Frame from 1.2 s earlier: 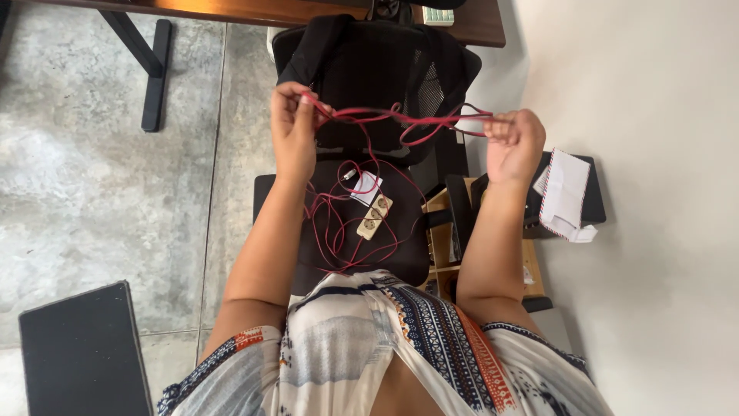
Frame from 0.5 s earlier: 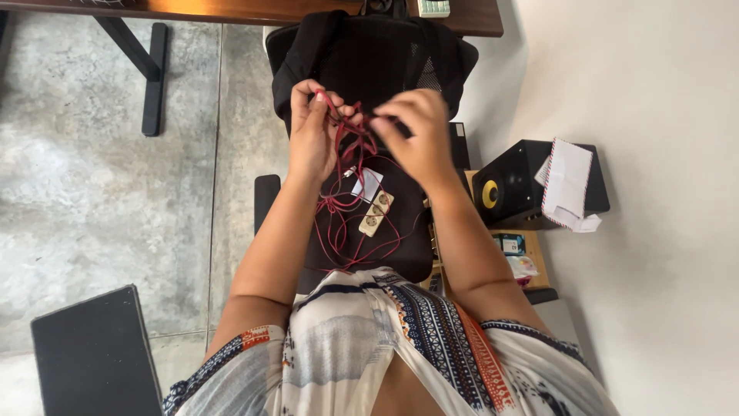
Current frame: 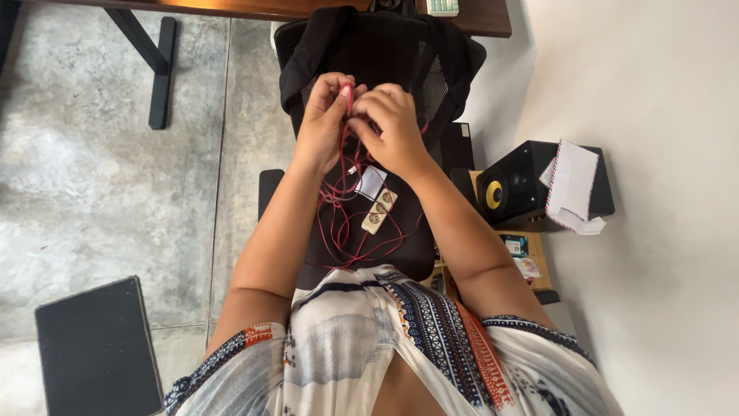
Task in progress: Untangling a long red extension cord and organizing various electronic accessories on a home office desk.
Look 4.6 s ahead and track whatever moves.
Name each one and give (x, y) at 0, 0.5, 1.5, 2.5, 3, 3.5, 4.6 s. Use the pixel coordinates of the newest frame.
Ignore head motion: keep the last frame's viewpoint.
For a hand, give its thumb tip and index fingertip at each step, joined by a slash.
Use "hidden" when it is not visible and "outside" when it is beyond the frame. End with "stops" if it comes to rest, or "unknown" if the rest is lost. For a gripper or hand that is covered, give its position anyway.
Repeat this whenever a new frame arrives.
red extension cord: (344, 156) (349, 155) (339, 160) (370, 148) (349, 166) (327, 154) (328, 159)
left hand: (345, 88)/(347, 82) (340, 84)/(344, 80) (330, 107)/(326, 102) (345, 145)/(337, 139) (386, 114)/(379, 105) (312, 110)/(310, 114) (353, 113)/(355, 118)
right hand: (350, 125)/(355, 112) (362, 121)/(361, 118) (446, 118)/(450, 103) (656, 66)/(610, 81) (384, 117)/(394, 95) (664, 76)/(629, 100) (611, 107)/(591, 130)

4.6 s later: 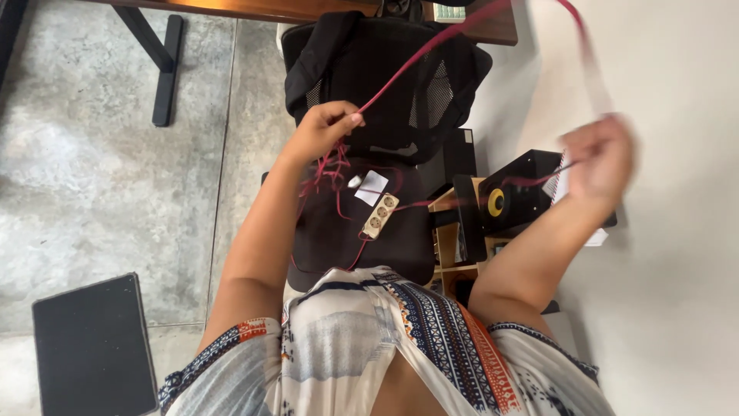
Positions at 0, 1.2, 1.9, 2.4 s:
red extension cord: (333, 164) (351, 170) (333, 160) (359, 167)
left hand: (360, 119)/(361, 125) (407, 122)/(408, 117) (346, 106)/(342, 122) (393, 124)/(386, 126)
right hand: (618, 122)/(597, 144) (395, 120)/(411, 105) (529, 121)/(531, 124) (497, 79)/(486, 104)

